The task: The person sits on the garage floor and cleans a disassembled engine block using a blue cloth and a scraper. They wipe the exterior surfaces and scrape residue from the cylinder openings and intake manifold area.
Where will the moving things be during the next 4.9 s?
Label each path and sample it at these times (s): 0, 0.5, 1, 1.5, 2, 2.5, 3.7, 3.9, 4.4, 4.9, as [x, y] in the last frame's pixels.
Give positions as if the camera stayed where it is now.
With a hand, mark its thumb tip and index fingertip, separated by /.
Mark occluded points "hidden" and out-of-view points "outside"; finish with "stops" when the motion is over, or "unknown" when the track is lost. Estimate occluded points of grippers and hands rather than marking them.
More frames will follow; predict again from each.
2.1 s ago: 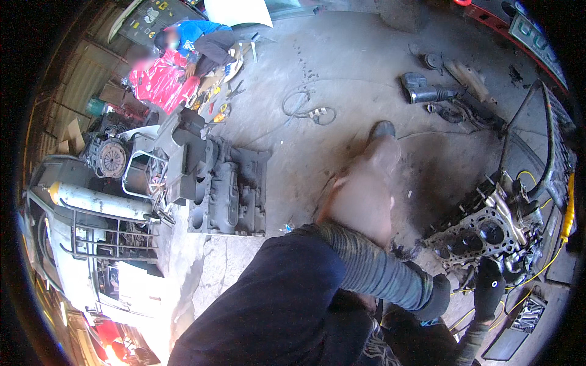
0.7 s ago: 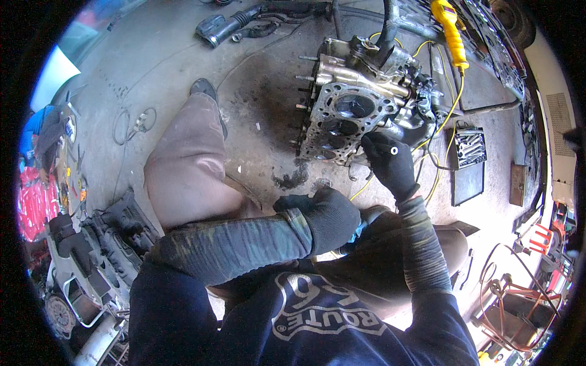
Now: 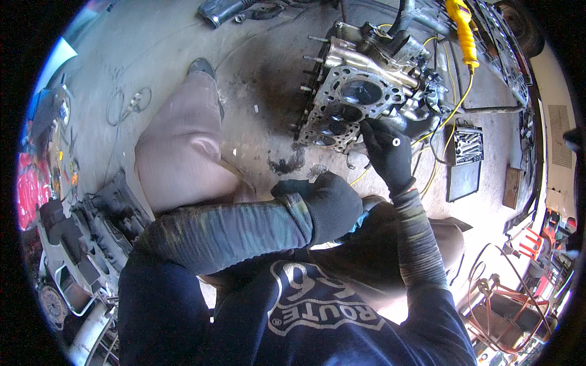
blue cloth: [359, 222] [364, 219] [364, 217] [363, 217] [360, 113] [361, 116] [261, 189] [223, 218] [218, 221] [100, 151]
metal scraper: [389, 137] [383, 141] [378, 142] [371, 139] hidden hidden [411, 165] [409, 168] [384, 173] [387, 176]
thin black cable: [240, 48] [240, 48] [240, 48] [240, 48] [240, 48] [240, 48] [238, 143] [239, 145] [229, 142] [168, 107]
left hand: [342, 211]/[338, 206] [347, 213]/[343, 206] [348, 214]/[342, 208] [347, 212]/[342, 205] [350, 135]/[334, 123] [336, 127]/[358, 87] [254, 200]/[256, 191] [269, 198]/[271, 190] [255, 205]/[256, 197] [79, 141]/[77, 143]
right hand: [362, 135]/[361, 128] [359, 137]/[358, 130] [356, 140]/[355, 132] [355, 139]/[353, 130] [365, 123]/[360, 120] [347, 136]/[348, 119] [430, 169]/[421, 160] [434, 171]/[421, 167] [414, 178]/[397, 170] [417, 183]/[399, 175]

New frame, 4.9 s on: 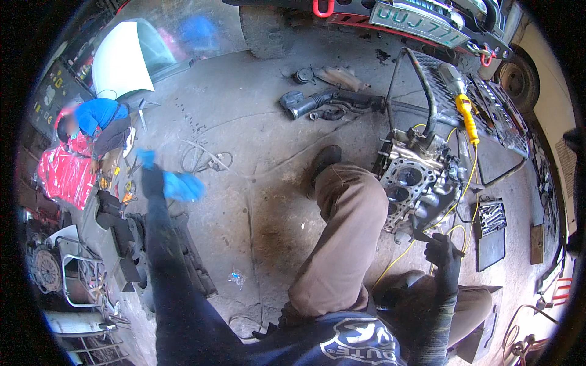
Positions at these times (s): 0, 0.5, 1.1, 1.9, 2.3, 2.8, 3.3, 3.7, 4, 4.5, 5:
blue cloth: [178, 185] [223, 247] [278, 302] [244, 287] [261, 272] [318, 159] [409, 227] [401, 269] [377, 255] [363, 230] [364, 202]
metal scraper: [427, 238] [426, 248] [417, 246] [426, 252] [474, 265] [485, 361] hidden hidden hidden hidden hidden
thin black cable: [245, 176] [252, 191] [252, 191] [252, 191] hidden hidden hidden hidden hidden hidden hidden
left hand: [161, 165]/[158, 165] [272, 244]/[267, 235] [269, 280]/[263, 275] [248, 287]/[245, 284] [261, 256]/[258, 255] [321, 150]/[321, 134] [403, 236]/[408, 221] [401, 275]/[401, 261] [381, 259]/[372, 248] [363, 228]/[362, 221] [350, 198]/[372, 201]
right hand: [448, 237]/[435, 236] [445, 247]/[434, 245] [428, 246]/[423, 239] [437, 253]/[432, 246] [488, 258]/[486, 242] [490, 356]/[492, 351] [387, 349]/[386, 349] [397, 334]/[395, 336] [394, 306]/[392, 308] [361, 327]/[358, 331] [307, 314]/[306, 318]

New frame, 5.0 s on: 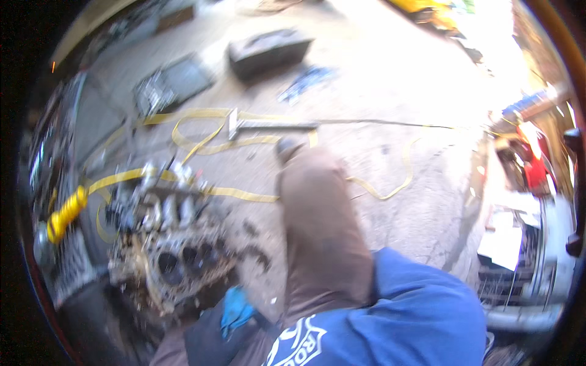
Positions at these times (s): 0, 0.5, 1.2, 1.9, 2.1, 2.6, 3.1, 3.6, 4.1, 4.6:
blue cloth: [235, 309] [240, 295] [249, 271] [148, 279] [148, 278] [153, 272] [105, 302] [138, 260] [136, 264] [137, 265]
metal scraper: hidden [358, 196] [223, 160] [184, 228] [194, 225] [190, 223] [190, 222] [180, 216] [185, 223] [179, 231]
left hand: [246, 327]/[227, 299] [228, 334]/[203, 302] [248, 291]/[233, 265] [122, 270]/[108, 264] [122, 266]/[111, 268] [123, 256]/[117, 264] [57, 309]/[50, 297] [112, 237]/[103, 215] [105, 226]/[102, 229] [108, 228]/[106, 235]
right hand: [340, 238]/[342, 234] [356, 195]/[360, 196] [228, 165]/[211, 149] [201, 233]/[192, 226] [199, 227]/[201, 224] [196, 231]/[195, 229] [195, 225]/[201, 228] [186, 222]/[195, 225] [184, 225]/[193, 228] [180, 230]/[186, 230]

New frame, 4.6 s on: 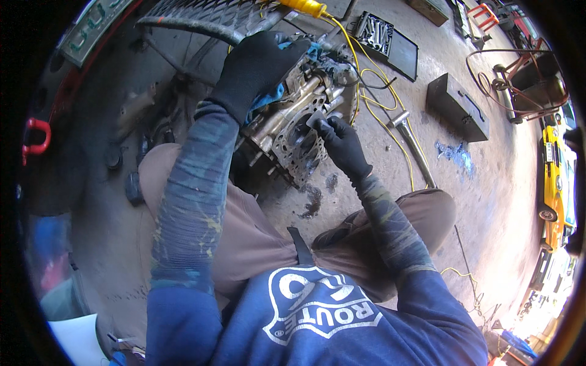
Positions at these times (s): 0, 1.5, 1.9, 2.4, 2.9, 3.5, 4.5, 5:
metal scraper: [318, 122] [317, 108] [321, 108] [308, 118] [307, 117] [303, 118] [299, 117] [294, 136]
right hand: [323, 123]/[319, 128] [319, 111]/[322, 109] [319, 111]/[325, 109] [314, 117]/[321, 112] [312, 119]/[319, 113] [310, 119]/[317, 113] [311, 138]/[308, 134] [306, 139]/[305, 137]

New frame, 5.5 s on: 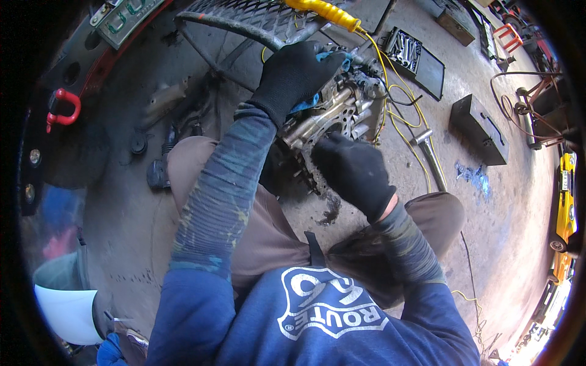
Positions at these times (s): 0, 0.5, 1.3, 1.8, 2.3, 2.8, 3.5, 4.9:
blue cloth: [309, 101] [414, 86] [345, 46] [335, 106] [262, 149] [356, 170] [247, 91] [270, 111]
metal scraper: [347, 157] [370, 174] [365, 112] [386, 109] [377, 135] [371, 126] [364, 115] [354, 116]
left hand: [340, 59]/[314, 57] [407, 95]/[405, 65] [331, 44]/[328, 32] [322, 121]/[327, 102] [251, 165]/[248, 156] [346, 183]/[341, 154] [239, 30]/[244, 14] [290, 64]/[284, 59]
right hand: [325, 157]/[323, 151] [362, 129]/[351, 121] [371, 126]/[360, 126] [391, 123]/[384, 116] [386, 147]/[382, 142] [316, 189]/[309, 178] [365, 128]/[362, 119] [360, 119]/[362, 117]

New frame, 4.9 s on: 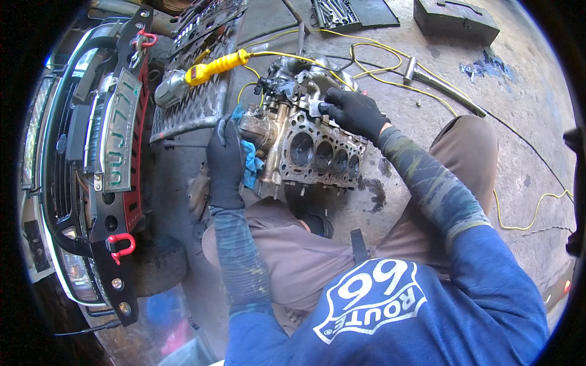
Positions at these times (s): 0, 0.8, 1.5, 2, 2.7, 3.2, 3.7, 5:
blue cloth: [249, 160] [250, 157] [250, 157] [250, 158] [251, 159] [251, 159] [250, 159] [298, 98]
left hand: [231, 121]/[230, 117] [229, 120]/[232, 114] [229, 120]/[232, 117] [229, 120]/[232, 119] [229, 122]/[232, 118] [229, 122]/[232, 120] [227, 123]/[230, 120] [296, 109]/[282, 84]
right hand: [324, 107]/[328, 103] [323, 100]/[330, 100] [315, 99]/[317, 92] [315, 100]/[320, 95] [316, 100]/[321, 95] [313, 103]/[319, 96] [311, 104]/[320, 98] [293, 132]/[290, 124]

